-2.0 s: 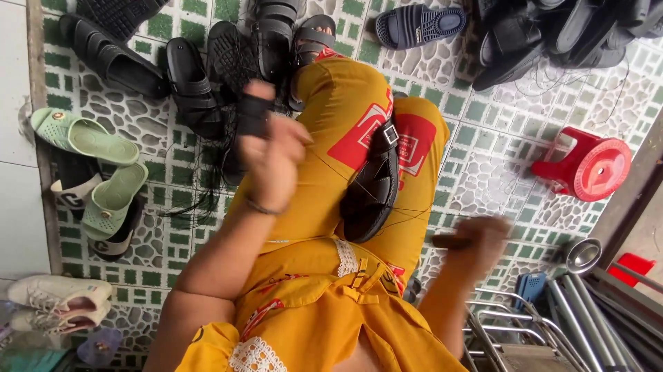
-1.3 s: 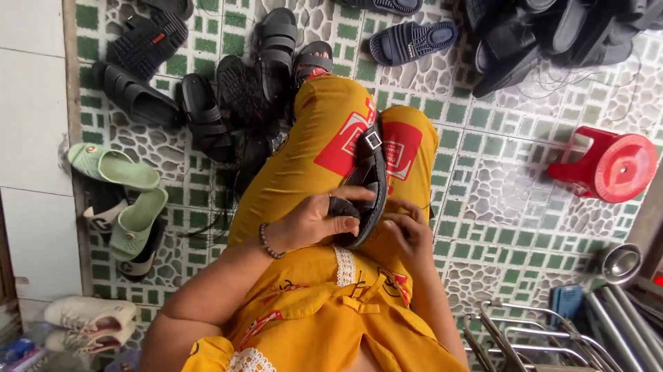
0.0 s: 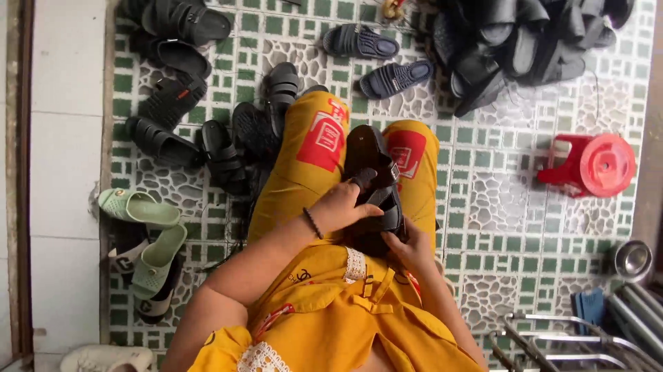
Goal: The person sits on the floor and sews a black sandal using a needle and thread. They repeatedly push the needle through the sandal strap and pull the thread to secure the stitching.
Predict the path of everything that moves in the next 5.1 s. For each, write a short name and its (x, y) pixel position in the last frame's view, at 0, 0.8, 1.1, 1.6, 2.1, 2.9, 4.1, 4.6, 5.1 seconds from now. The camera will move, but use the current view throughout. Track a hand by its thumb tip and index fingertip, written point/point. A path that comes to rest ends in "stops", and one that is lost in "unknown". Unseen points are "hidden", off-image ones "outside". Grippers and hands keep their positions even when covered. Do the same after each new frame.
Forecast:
black buckled sandal: (371, 182) (390, 182) (387, 178) (378, 183) (375, 191) (376, 190) (373, 193) (371, 191) (375, 186)
stitching awl needle: hidden (413, 245) (412, 242) (398, 240) (404, 241) (408, 225) (406, 234) (406, 241) (451, 276)
black sewing thread: hidden (425, 205) (425, 205) (420, 209) (419, 213) (316, 222) (302, 229) (302, 232) (415, 233)
left hand: (381, 209)/(367, 180) (399, 255)/(399, 203) (398, 250)/(398, 202) (381, 251)/(379, 212) (391, 281)/(387, 276) (362, 245)/(358, 247) (373, 250)/(368, 252) (375, 244)/(365, 249) (402, 280)/(390, 278)
right hand: (376, 232)/(384, 221) (412, 249)/(406, 233) (418, 247)/(403, 231) (391, 239)/(395, 240) (403, 242)/(397, 234) (401, 231)/(399, 232) (399, 238)/(393, 232) (400, 246)/(401, 240) (449, 273)/(445, 272)

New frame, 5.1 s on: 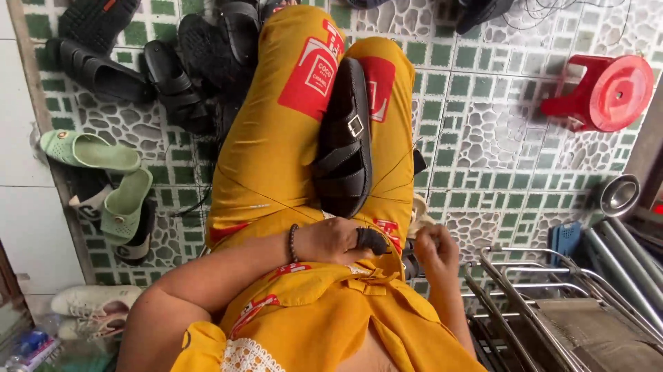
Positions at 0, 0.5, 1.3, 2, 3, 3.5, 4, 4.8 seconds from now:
black buckled sandal: (345, 139) (352, 142) (347, 142) (343, 146) (353, 126) (349, 126) (346, 125) (343, 139)
stitching awl needle: (427, 238) (418, 216) (400, 214) (383, 212) (391, 202) (399, 206) (383, 196) (374, 206)
black sewing thread: (392, 191) (391, 203) (392, 178) (392, 174) (398, 158) (391, 156) (387, 156) (383, 174)
left hand: (370, 249)/(358, 245) (346, 193)/(338, 189) (323, 193)/(309, 189) (347, 226)/(353, 234) (365, 167)/(357, 151) (368, 167)/(362, 148) (366, 156)/(365, 144) (350, 217)/(340, 217)
right hand: (425, 234)/(421, 233) (400, 208)/(414, 198) (443, 218)/(446, 206) (370, 196)/(365, 201) (389, 206)/(374, 186) (388, 213)/(384, 192) (365, 199)/(365, 183) (368, 204)/(365, 194)

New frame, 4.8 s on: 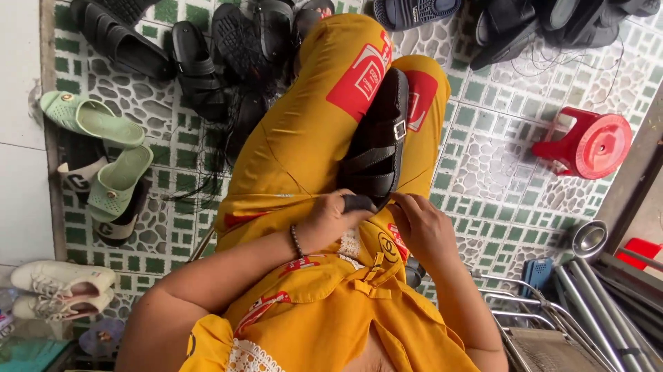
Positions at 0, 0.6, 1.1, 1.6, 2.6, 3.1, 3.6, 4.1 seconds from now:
black buckled sandal: (377, 142) (378, 142) (384, 144) (380, 143) (380, 143) (380, 143) (387, 152) (392, 145)
stitching awl needle: (400, 210) (413, 186) (445, 224) (425, 219) (421, 220) (419, 221) (409, 226) hidden
black sewing thread: (412, 180) (285, 168) (420, 192) (421, 179) (408, 189) (427, 178) (426, 184) (422, 195)
left hand: (377, 216)/(365, 215) (376, 206)/(367, 205) (395, 204)/(384, 204) (380, 229)/(377, 228) (296, 152)/(291, 116) (369, 218)/(377, 201) (358, 232)/(367, 238) (367, 198)/(372, 159)
right hand: (394, 207)/(392, 197) (398, 200)/(398, 196) (437, 228)/(429, 204) (400, 218)/(416, 200) (577, 354)/(596, 348) (397, 210)/(395, 204) (382, 211)/(378, 220) (441, 219)/(433, 211)

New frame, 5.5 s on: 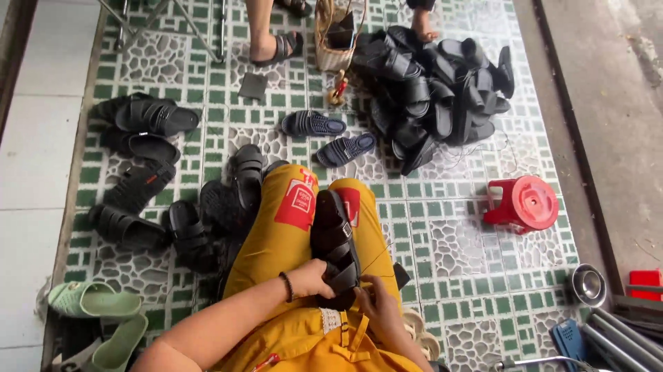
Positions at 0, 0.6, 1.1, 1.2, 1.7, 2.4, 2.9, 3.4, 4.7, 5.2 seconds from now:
stitching awl needle: (368, 295) (370, 296) (375, 303) (375, 303) (375, 303) (375, 303) (375, 303) (375, 303) hidden (384, 287)
black sewing thread: (381, 276) hidden hidden hidden hidden hidden hidden hidden (355, 252) (369, 253)
left hand: (334, 297)/(340, 284) (330, 312)/(322, 294) (104, 253)/(75, 260) (57, 261)/(37, 276) (331, 243)/(323, 233) (329, 263)/(317, 249) (306, 257)/(313, 258) (323, 283)/(318, 278) (323, 267)/(343, 254) (324, 237)/(320, 237)
right hand: (356, 293)/(360, 283) (359, 293)/(362, 286) (374, 253)/(376, 242) (366, 243)/(368, 232) (328, 241)/(346, 217) (344, 246)/(357, 219) (342, 247)/(353, 220) (339, 254)/(350, 228) (413, 310)/(415, 308) (368, 292)/(378, 268)

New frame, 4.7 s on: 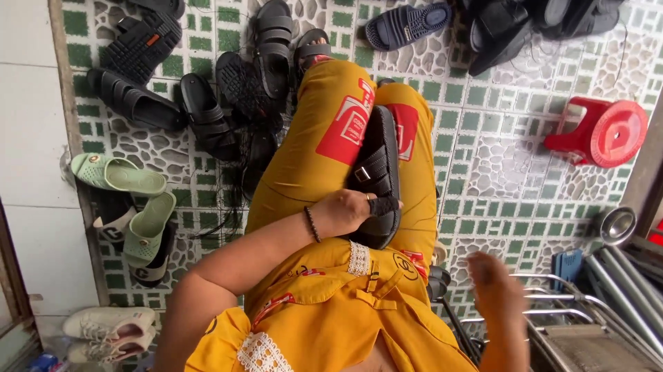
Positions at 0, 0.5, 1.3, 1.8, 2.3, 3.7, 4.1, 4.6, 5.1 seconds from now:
black buckled sandal: (376, 174) (385, 180) (385, 180) (392, 183) (385, 176) (384, 169) (383, 169) (376, 172) (382, 177)
stitching awl needle: hidden (439, 245) (434, 250) (430, 253) (427, 234) (437, 238) (419, 238) (408, 240) (416, 238)
black sewing thread: (414, 203) (433, 209) (429, 209) (437, 212) (433, 200) (425, 198) (423, 197) (411, 202) (425, 204)
left hand: (370, 210)/(401, 205) (383, 186)/(379, 186) (185, 139)/(178, 126) (385, 237)/(396, 214) (406, 145)/(409, 140) (405, 208)/(394, 188) (395, 205)/(388, 184) (374, 233)/(369, 228) (368, 212)/(366, 221)
right hand: (460, 267)/(461, 263) (418, 246)/(435, 223) (591, 312)/(587, 320) (412, 244)/(408, 238) (407, 220)/(403, 229) (426, 243)/(418, 226) (406, 236)/(403, 220) (395, 237)/(402, 226) (410, 242)/(407, 228)

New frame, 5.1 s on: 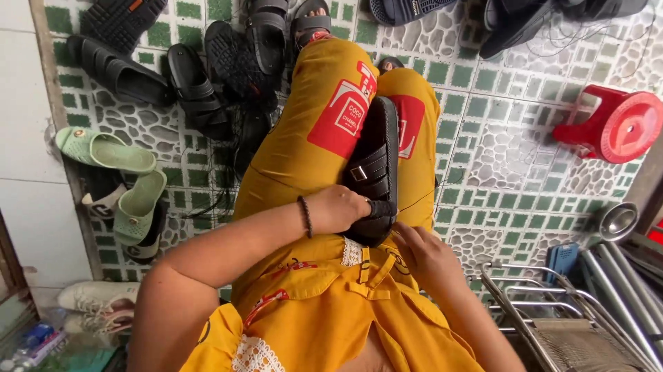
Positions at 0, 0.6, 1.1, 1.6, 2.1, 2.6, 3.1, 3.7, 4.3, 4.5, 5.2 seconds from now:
black buckled sandal: (373, 170) (386, 178) (386, 178) (386, 178) (386, 178) (386, 171) (376, 172) (366, 162) (365, 170) (368, 169) (381, 179)
stitching awl needle: (404, 238) (427, 239) (422, 237) (417, 245) (412, 254) (414, 231) (408, 239) (391, 228) (398, 243) (399, 245) (452, 267)
black sewing thread: (416, 202) (425, 207) (422, 206) (419, 202) (427, 209) (402, 176) (419, 205) (406, 199) (408, 204) (412, 204) (420, 210)
left hand: (357, 207)/(354, 216) (369, 172)/(365, 166) (320, 158)/(313, 158) (341, 206)/(336, 159) (393, 207)/(402, 207) (418, 116)/(420, 112) (361, 195)/(347, 190) (378, 221)/(360, 217) (360, 230)/(354, 223) (361, 201)/(355, 203) (365, 183)/(371, 172)
right hand: (397, 242)/(395, 227) (410, 243)/(420, 220) (401, 232)/(418, 213) (635, 338)/(630, 330) (398, 252)/(391, 250) (402, 217)/(396, 226) (406, 239)/(399, 223) (386, 231)/(387, 226) (385, 241)/(389, 227) (388, 241)/(391, 229) (425, 263)/(432, 262)

